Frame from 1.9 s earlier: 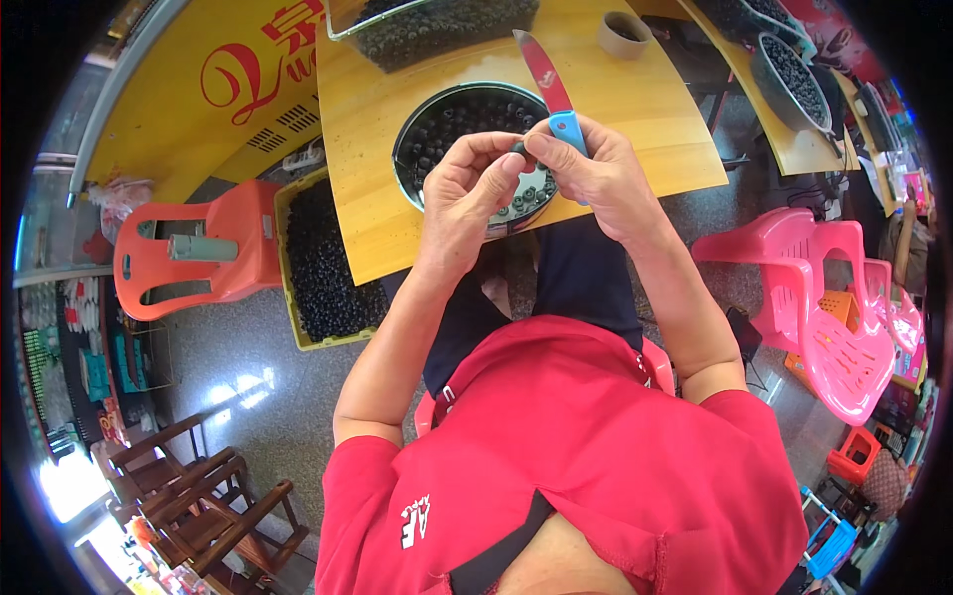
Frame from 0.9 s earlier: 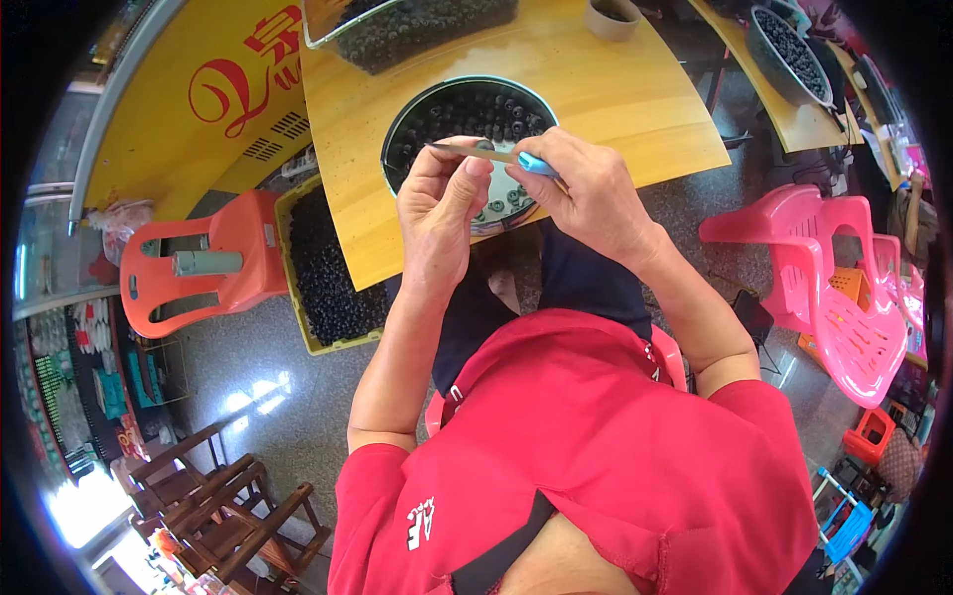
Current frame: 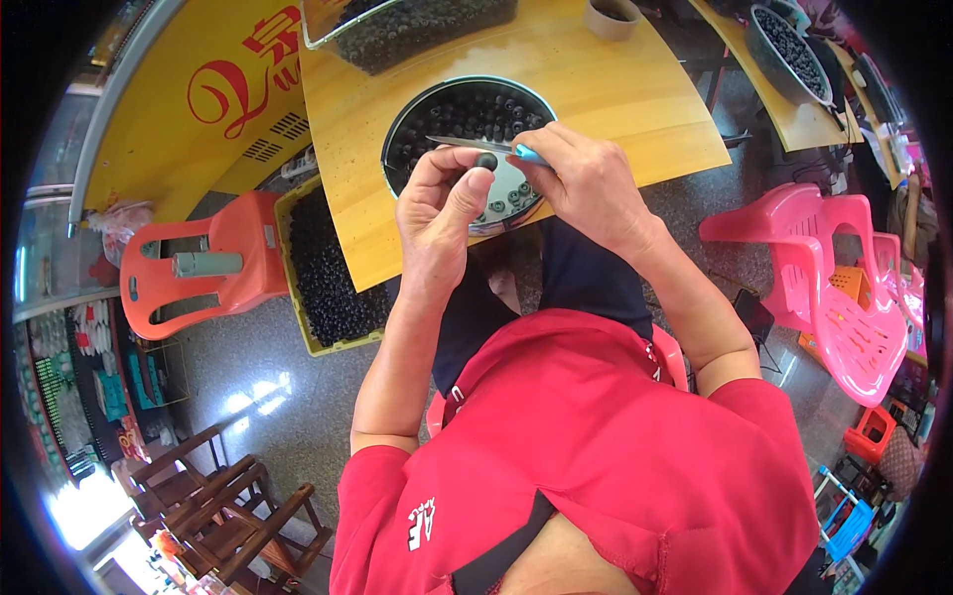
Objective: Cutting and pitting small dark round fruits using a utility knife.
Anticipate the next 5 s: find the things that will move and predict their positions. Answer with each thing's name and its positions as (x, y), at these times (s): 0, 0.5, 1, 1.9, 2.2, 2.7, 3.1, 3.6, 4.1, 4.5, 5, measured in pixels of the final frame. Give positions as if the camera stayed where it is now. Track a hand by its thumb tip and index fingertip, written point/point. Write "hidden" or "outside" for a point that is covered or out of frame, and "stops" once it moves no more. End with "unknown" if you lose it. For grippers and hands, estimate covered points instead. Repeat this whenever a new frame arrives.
blue-handled knife: (514, 149) (500, 156) (517, 130) (607, 105) (610, 110) (597, 111) (600, 118) (580, 124) (560, 109) (561, 99) (529, 154)
small dark round fruit: hidden hidden hidden hidden hidden hidden hidden (492, 141) (519, 147) (512, 147) (501, 143)
left hand: (480, 170)/(474, 155) (469, 167)/(466, 153) (477, 173)/(469, 155) (523, 167)/(522, 159) (522, 183)/(518, 170) (495, 137)/(484, 125) (469, 131)/(457, 124) (488, 150)/(477, 136) (515, 157)/(505, 147) (511, 161)/(503, 139) (500, 156)/(490, 140)
right hand: (524, 162)/(528, 148) (513, 167)/(513, 148) (503, 157)/(506, 160) (588, 115)/(578, 135) (593, 122)/(582, 142) (576, 122)/(566, 135) (581, 129)/(570, 143) (563, 135)/(551, 148) (532, 136)/(522, 135) (534, 130)/(520, 130) (538, 167)/(536, 144)

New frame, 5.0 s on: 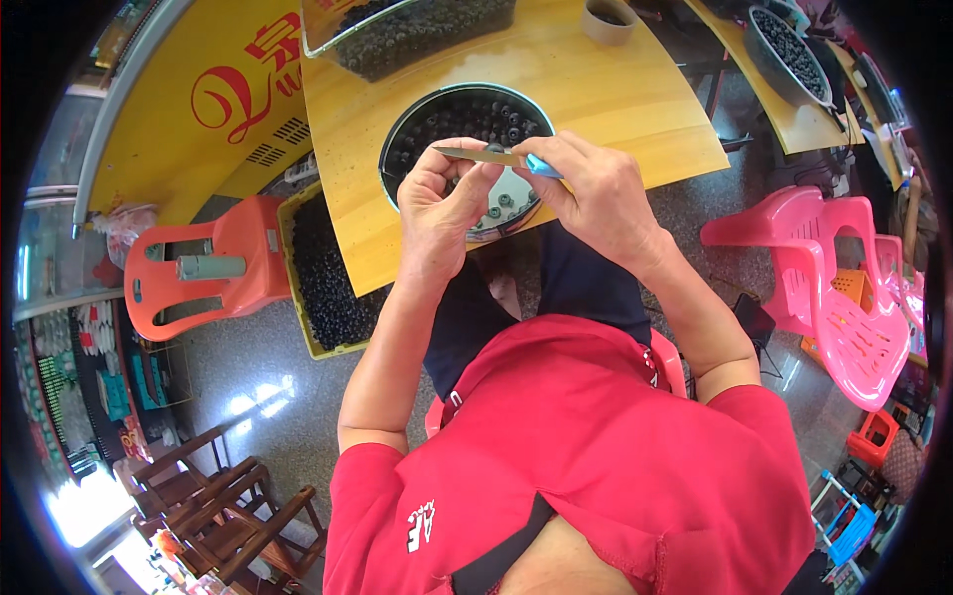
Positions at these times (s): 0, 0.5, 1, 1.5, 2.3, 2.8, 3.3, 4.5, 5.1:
blue-handled knife: (523, 161) (521, 156) (519, 146) (522, 130) (497, 166) (517, 136) (519, 135) (522, 130) (493, 163)
small dark round fruit: (494, 150) (486, 154) (472, 161) (485, 169) (474, 160) (474, 164) (479, 161) (474, 169) hidden
left hand: (493, 164)/(484, 148) (489, 163)/(477, 154) (473, 177)/(462, 157) (484, 184)/(473, 159) (472, 177)/(464, 155) (472, 181)/(465, 155) (478, 176)/(468, 152) (468, 184)/(461, 160) (455, 170)/(463, 154)
right hand: (532, 173)/(530, 150) (538, 168)/(528, 146) (526, 158)/(527, 146) (499, 155)/(502, 177) (511, 176)/(505, 153) (501, 164)/(503, 163) (502, 159)/(503, 167) (490, 154)/(486, 170) (501, 175)/(505, 154)

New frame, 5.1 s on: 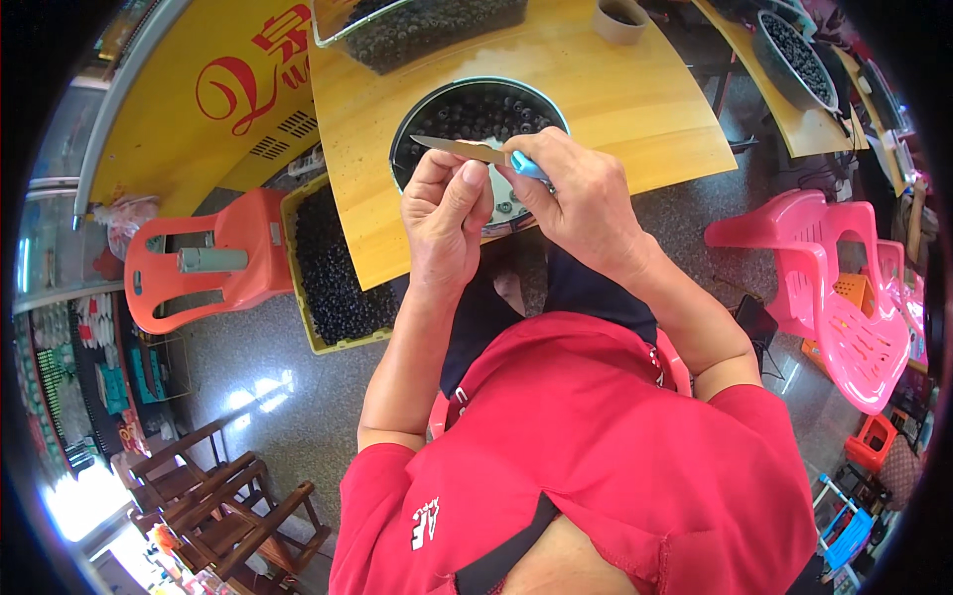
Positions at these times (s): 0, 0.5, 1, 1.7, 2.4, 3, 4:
blue-handled knife: (506, 158) (577, 116) (617, 87) (615, 100) (612, 103) (557, 121) (548, 123)
handful of dark round fruits: hidden (351, 250) (322, 303) hidden hidden hidden hidden
left hand: (468, 164)/(476, 148) (328, 223)/(353, 210) (294, 307)/(307, 291) (474, 174)/(479, 163) (508, 166)/(516, 148) (509, 153)/(508, 136) (506, 173)/(505, 157)
right hand: (514, 169)/(519, 149) (567, 128)/(564, 123) (607, 98)/(602, 105) (599, 105)/(594, 111) (596, 105)/(592, 113) (529, 144)/(525, 138) (525, 149)/(519, 156)

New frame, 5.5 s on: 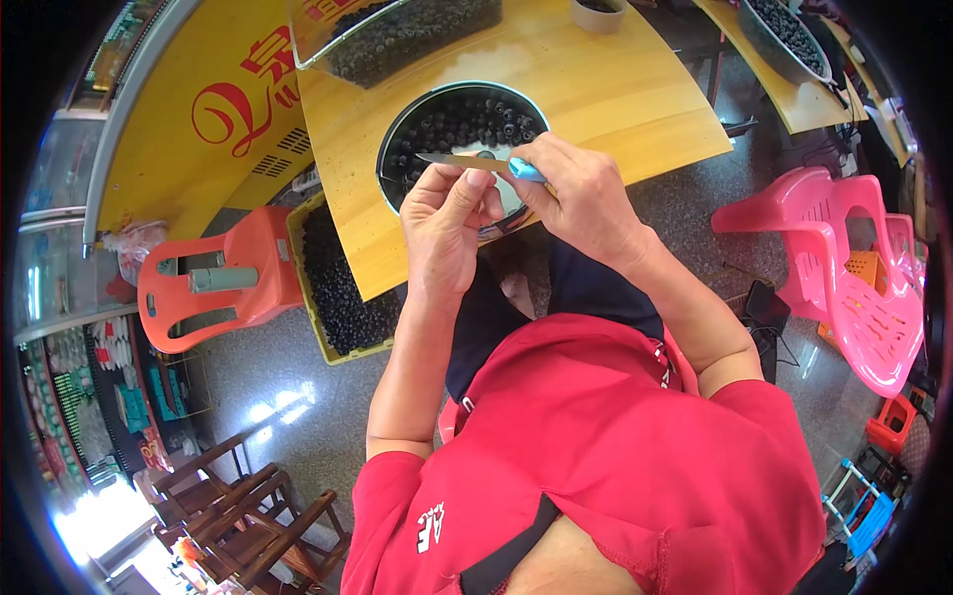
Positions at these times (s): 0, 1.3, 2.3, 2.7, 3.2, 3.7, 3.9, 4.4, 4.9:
blue-handled knife: (508, 167) (513, 134) (583, 122) (547, 117) (553, 112) (534, 115) (526, 118) (533, 122) (506, 164)
small dark round fruit: (484, 158) (474, 179) hidden hidden hidden hidden hidden hidden hidden
small dark round fruit: hidden hidden (520, 146) (500, 155) (499, 148) (485, 158) (480, 165) (484, 162) (483, 157)
left hand: (477, 169)/(479, 164) (470, 191)/(466, 171) (522, 157)/(511, 139) (510, 167)/(502, 136) (500, 163)/(494, 134) (489, 172)/(482, 154) (483, 178)/(478, 158) (480, 177)/(474, 157) (477, 167)/(474, 151)
right hand: (518, 173)/(522, 159) (498, 157)/(493, 184) (564, 139)/(553, 151) (529, 138)/(515, 163) (521, 145)/(506, 142) (504, 151)/(496, 148) (502, 157)/(497, 164) (510, 155)/(504, 155) (522, 177)/(515, 154)

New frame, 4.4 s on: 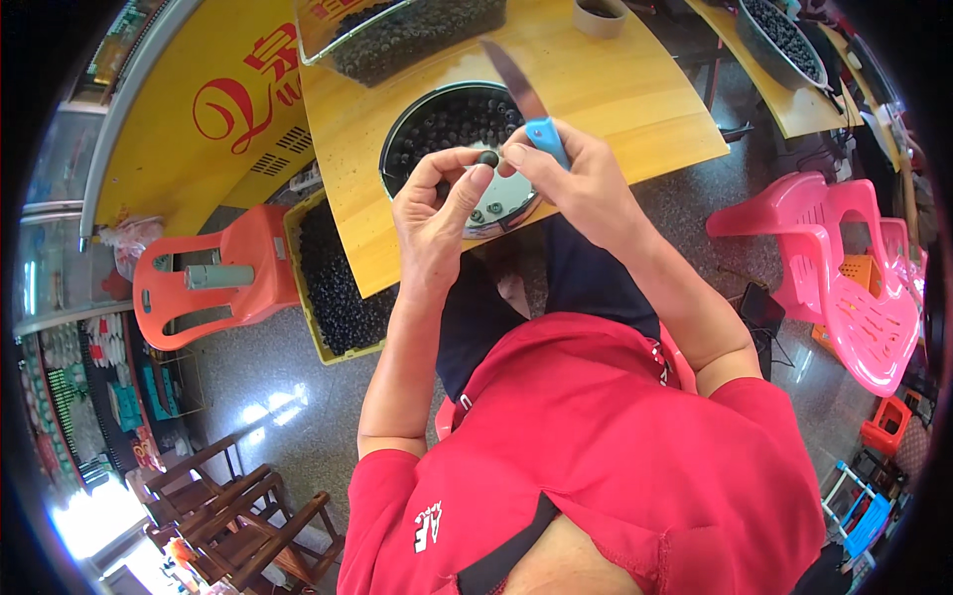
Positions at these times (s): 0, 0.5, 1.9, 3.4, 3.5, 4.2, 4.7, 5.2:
blue-handled knife: (538, 120) (510, 162) (584, 108) (538, 121) (535, 125) (503, 158) (522, 120) (556, 114)
small dark round fruit: hidden hidden hidden (502, 161) (498, 160) (475, 156) (481, 161) hidden
left hand: (484, 173)/(478, 154) (482, 163)/(479, 148) (451, 148)/(462, 153) (490, 164)/(494, 155) (489, 165)/(491, 157) (465, 166)/(465, 158) (477, 173)/(473, 153) (422, 130)/(440, 141)
right hand: (514, 153)/(509, 152) (525, 174)/(519, 151) (565, 123)/(552, 144) (515, 146)/(511, 155) (514, 148)/(513, 145) (509, 173)/(511, 153) (501, 141)/(500, 160) (537, 127)/(526, 145)

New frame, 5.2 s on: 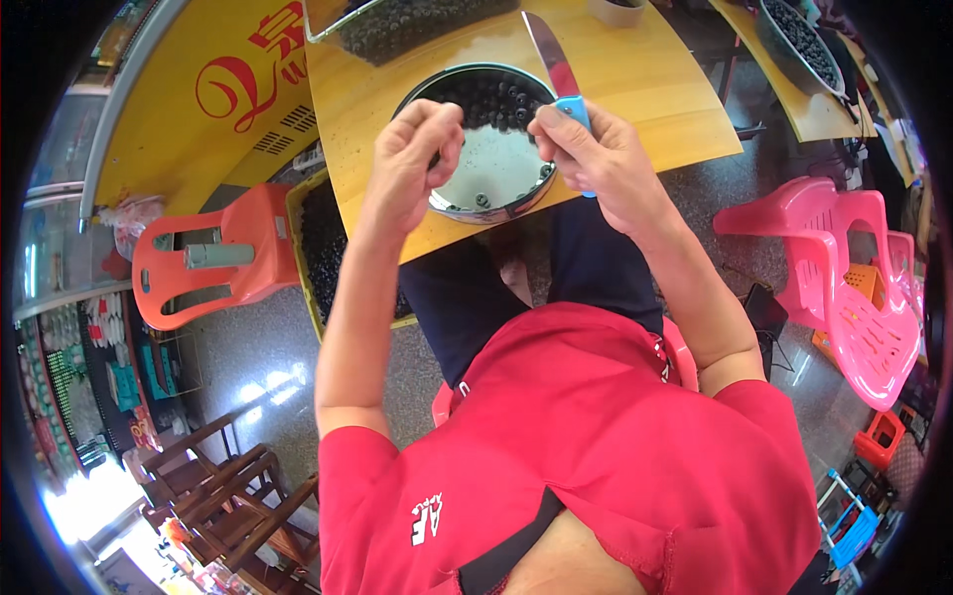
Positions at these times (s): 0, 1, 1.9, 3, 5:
blue-handled knife: (570, 100) (535, 114) (546, 105) (556, 100) (614, 82)
left hand: (429, 111)/(448, 123) (502, 155)/(498, 136) (504, 156)/(501, 141) (505, 159)/(505, 142) (275, 284)/(291, 263)
right hand: (550, 112)/(537, 130) (511, 137)/(506, 142) (520, 133)/(516, 140) (528, 133)/(520, 139) (597, 89)/(607, 92)

